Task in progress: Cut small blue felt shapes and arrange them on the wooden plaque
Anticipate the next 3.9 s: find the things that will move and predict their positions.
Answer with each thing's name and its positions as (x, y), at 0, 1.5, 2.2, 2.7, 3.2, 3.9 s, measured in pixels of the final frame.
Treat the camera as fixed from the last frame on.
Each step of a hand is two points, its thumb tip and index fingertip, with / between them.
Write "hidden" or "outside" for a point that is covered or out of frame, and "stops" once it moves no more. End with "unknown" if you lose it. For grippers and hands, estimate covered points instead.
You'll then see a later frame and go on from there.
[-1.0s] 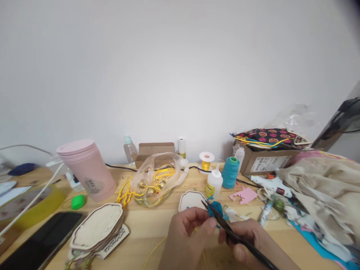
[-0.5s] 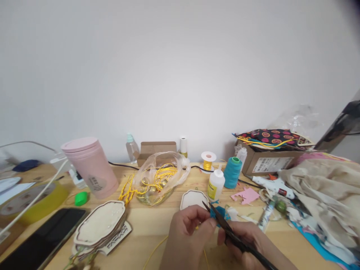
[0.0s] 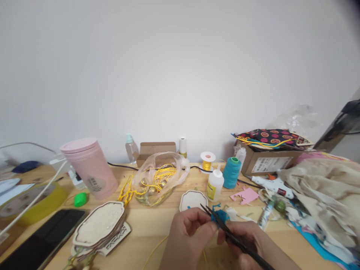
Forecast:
left hand: (215, 223)/(217, 232) (216, 220)/(218, 230) (213, 221)/(212, 223) (216, 215)/(221, 223) (217, 221)/(218, 233) (213, 226)/(215, 234)

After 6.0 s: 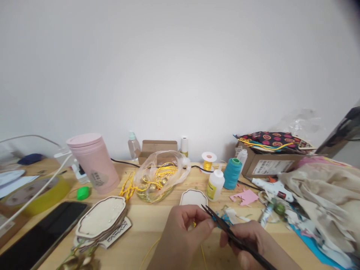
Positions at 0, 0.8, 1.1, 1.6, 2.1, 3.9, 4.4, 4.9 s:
left hand: (211, 220)/(212, 227) (210, 218)/(208, 217) (213, 216)/(219, 224) (213, 221)/(216, 228) (215, 223)/(213, 228) (214, 221)/(214, 223) (217, 217)/(214, 230) (214, 219)/(216, 225)

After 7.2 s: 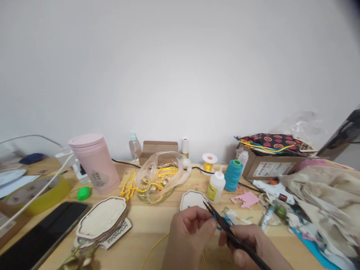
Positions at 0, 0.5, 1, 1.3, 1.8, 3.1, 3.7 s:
black scissors: (230, 235) (232, 235) (233, 235) (235, 237) (234, 240) (235, 240) (241, 226)
left hand: (217, 220)/(219, 226) (215, 222)/(218, 229) (212, 219)/(216, 230) (211, 220)/(216, 230) (213, 225)/(216, 234) (213, 226)/(215, 234) (196, 202)/(196, 207)
right hand: (231, 256)/(222, 253) (235, 256)/(224, 254) (237, 262)/(224, 252) (243, 258)/(225, 254) (237, 267)/(225, 260) (240, 265)/(229, 261) (238, 234)/(236, 245)

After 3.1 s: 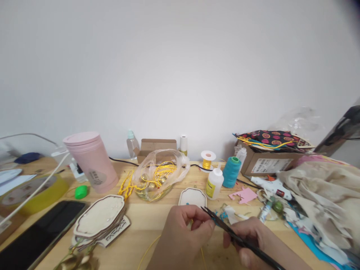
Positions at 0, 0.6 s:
black scissors: (233, 235) (238, 221)
left hand: (211, 222)/(212, 230) (194, 199)/(194, 204)
right hand: (237, 259)/(227, 256) (235, 229)/(234, 240)

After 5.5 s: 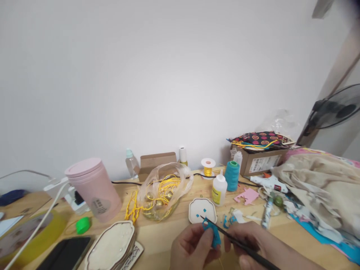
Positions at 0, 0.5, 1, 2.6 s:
right hand: (240, 265)/(230, 256) outside/(236, 251) (240, 268)/(245, 258) (238, 265)/(251, 263)

